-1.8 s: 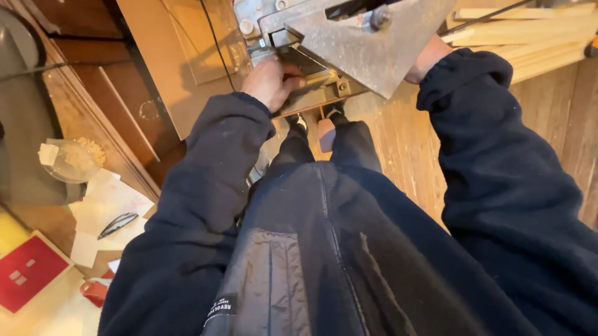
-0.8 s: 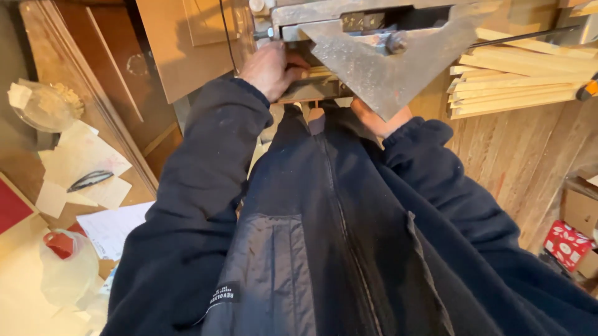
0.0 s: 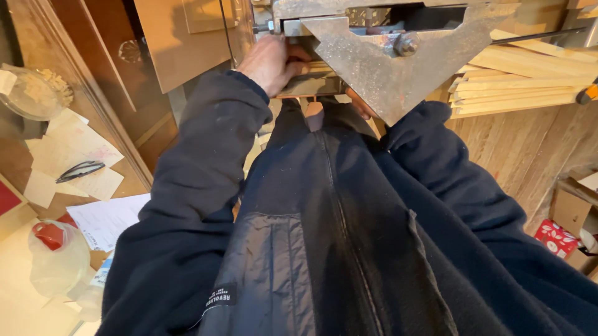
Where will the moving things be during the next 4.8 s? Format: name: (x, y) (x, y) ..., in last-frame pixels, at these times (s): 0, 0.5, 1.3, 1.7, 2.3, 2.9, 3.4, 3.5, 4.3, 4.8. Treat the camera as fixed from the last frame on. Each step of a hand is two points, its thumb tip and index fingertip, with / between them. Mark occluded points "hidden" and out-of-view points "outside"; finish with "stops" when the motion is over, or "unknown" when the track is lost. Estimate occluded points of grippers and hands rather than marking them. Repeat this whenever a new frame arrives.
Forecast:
short pale wooden strip: (316, 69) (314, 70) hidden hidden hidden hidden hidden hidden (304, 74) (296, 72)
pale wooden strip: (316, 64) (314, 65) hidden hidden (251, 70) (267, 62) (278, 65) (281, 65) (305, 71) (297, 68)
small wooden strip: hidden hidden (313, 96) (306, 81) (317, 80) (315, 84) (314, 88) (311, 90) (309, 90) (297, 87)
left hand: (305, 67)/(295, 60) (302, 68)/(301, 62) (304, 67)/(304, 59) (303, 63)/(306, 55) (304, 59)/(306, 54) (319, 60)/(322, 55) (312, 63)/(306, 53) (303, 68)/(307, 61) (295, 71)/(297, 64) (295, 70)/(298, 65)
right hand: (379, 109)/(378, 93) (360, 103)/(359, 82) (317, 105)/(325, 55) (312, 92)/(324, 50) (318, 95)/(333, 53) (322, 96)/(328, 85) (319, 101)/(327, 59) (319, 103)/(328, 61) (321, 87)/(330, 50) (307, 100)/(318, 56)

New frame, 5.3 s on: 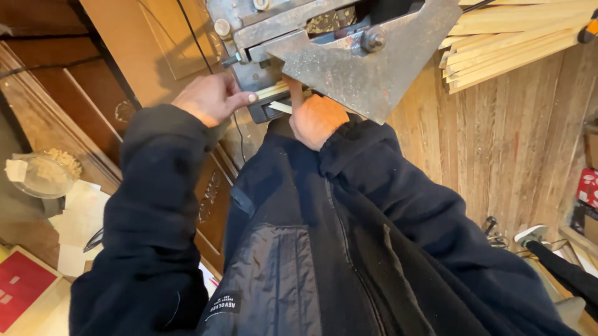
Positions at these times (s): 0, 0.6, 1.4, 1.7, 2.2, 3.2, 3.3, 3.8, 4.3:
left hand: (254, 97)/(231, 98) (252, 106)/(238, 114) (253, 104)/(236, 111) (252, 103)/(238, 115) (247, 106)/(242, 108) stops
right hand: (296, 114)/(294, 70) (293, 94)/(285, 77) (292, 89)/(289, 71) (299, 112)/(295, 70) (301, 114)/(297, 71) stops

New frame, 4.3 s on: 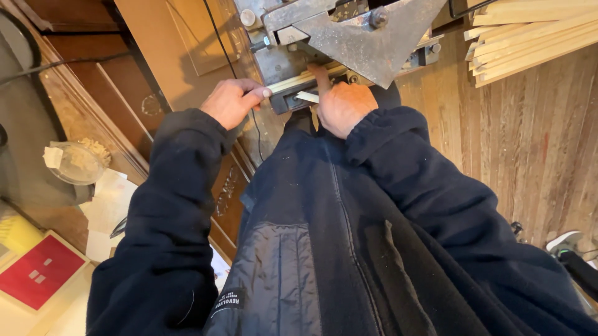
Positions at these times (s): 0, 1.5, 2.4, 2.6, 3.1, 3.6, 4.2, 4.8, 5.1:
short pale wooden strip: (291, 86) (291, 90) (283, 90) (270, 93) (304, 147) (371, 166) (441, 178) (462, 186) (444, 180)
pale wooden strip: (290, 82) (290, 87) (283, 86) (270, 89) (318, 149) (383, 169) (452, 181) (472, 189) (454, 184)
small wooden strip: (308, 97) (307, 99) (294, 97) (288, 105) (350, 134) (419, 168) (480, 183) (502, 190) (477, 181)
left hand: (266, 91)/(262, 95) (266, 94)/(261, 99) (273, 93)/(279, 78) (259, 102)/(269, 83) (291, 149)/(318, 135) (378, 184)/(386, 154) (449, 196)/(457, 169) (465, 198)/(475, 175) (455, 197)/(462, 175)
right hand: (316, 106)/(319, 63) (330, 110)/(322, 61) (302, 100)/(294, 73) (300, 110)/(285, 75) (328, 144)/(323, 124) (401, 152)/(391, 149) (476, 163)/(458, 159) (501, 173)/(480, 169) (476, 163)/(457, 160)

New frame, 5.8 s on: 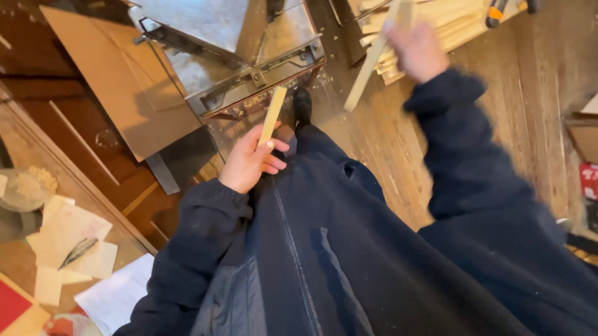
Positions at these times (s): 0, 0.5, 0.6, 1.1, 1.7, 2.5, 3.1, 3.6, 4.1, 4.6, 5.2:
short pale wooden strip: (270, 121) (296, 97) (306, 100) (305, 86) (296, 110) (281, 125) (265, 131) (261, 123) (289, 132) (282, 144) (261, 147)
small wooden strip: (405, 19) (391, 5) (389, 3) (381, 15) (366, 38) (369, 79) (347, 103) (330, 122) (325, 105) (297, 146) (309, 151)
green-tipped wooden strip: hidden hidden hidden (397, 49) (353, 79) (331, 96) (339, 113) (293, 112) (301, 113) (287, 139) (268, 137)
left hand: (268, 144)/(275, 125) (297, 113)/(298, 99) (301, 114)/(298, 93) (295, 106)/(293, 83) (299, 129)/(293, 119) (277, 140)/(268, 127) (271, 142)/(277, 128) (277, 132)/(287, 124) (293, 143)/(301, 136) (272, 152)/(270, 146) (236, 140)/(220, 123)
right hand: (388, 27)/(393, 49) outside outside (403, 9)/(396, 20) (386, 37)/(370, 30) (347, 76)/(349, 78) (385, 74)/(372, 80) (314, 123)/(304, 119) (298, 113)/(291, 107) (305, 140)/(308, 132) (296, 162)/(297, 154)

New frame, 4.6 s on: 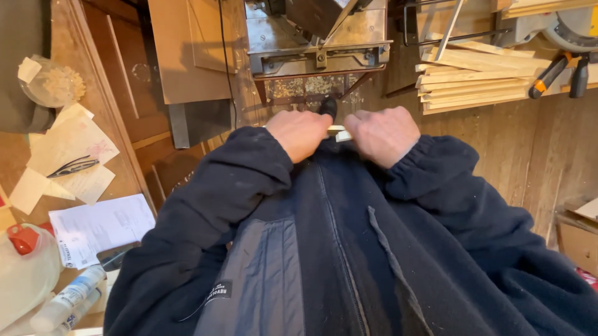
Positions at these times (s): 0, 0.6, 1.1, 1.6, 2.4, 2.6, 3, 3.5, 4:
short pale wooden strip: (332, 129) (316, 122) (316, 122) (315, 123) (311, 117) (310, 117) (309, 117) (309, 112) (319, 136)
small wooden strip: (344, 136) (354, 145) (350, 149) (343, 149) (341, 145) stops
green-tipped wooden strip: (338, 127) (327, 116) (326, 115) (324, 115) (320, 110) (319, 110) (318, 110) (317, 105) (319, 130)
left hand: (320, 132)/(319, 127) (303, 104)/(295, 83) (305, 102)/(299, 87) (302, 102)/(296, 88) (299, 99)/(291, 87) (298, 99)/(290, 87) (296, 97)/(291, 88) (294, 97)/(287, 85) (298, 93)/(292, 85)
right hand: (355, 134)/(359, 128) (340, 150)/(340, 144) (336, 156)/(340, 147) (332, 161)/(355, 142) (334, 157)/(354, 136) (334, 155)/(353, 136) (335, 154)/(356, 136) (336, 149)/(355, 133) (358, 134)/(364, 134)

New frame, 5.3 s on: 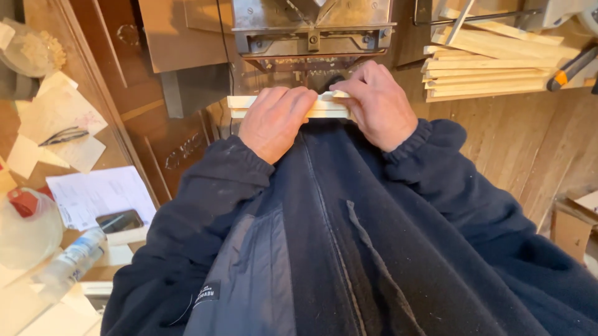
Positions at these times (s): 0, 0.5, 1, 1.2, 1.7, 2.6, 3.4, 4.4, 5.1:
short pale wooden strip: (308, 113) (310, 111) (291, 102) (283, 96) (249, 47) (243, 28) (221, 36) (224, 70) (224, 69)
small wooden strip: (340, 95) (332, 104) (318, 105) (311, 103) (258, 61) (243, 34) (250, 40) (252, 74) (248, 75)
green-tipped wooden strip: (304, 104) (308, 104) (285, 90) (277, 85) (251, 38) (244, 23) (221, 31) (222, 67) (222, 66)
left hand: (301, 115)/(311, 95) (304, 123)/(315, 84) (288, 108)/(302, 82) (284, 104)/(298, 84) (245, 58)/(259, 22) (237, 42)/(264, 21) (175, 53)/(194, 28) (197, 71)/(191, 63) (196, 70)/(192, 62)
right hand: (345, 101)/(334, 88) (342, 99)/(327, 83) (332, 101)/(313, 82) (327, 99)/(306, 76) (272, 63)/(267, 36) (260, 48)/(257, 12) (263, 44)/(250, 22) (254, 79)/(249, 73) (246, 74)/(240, 68)

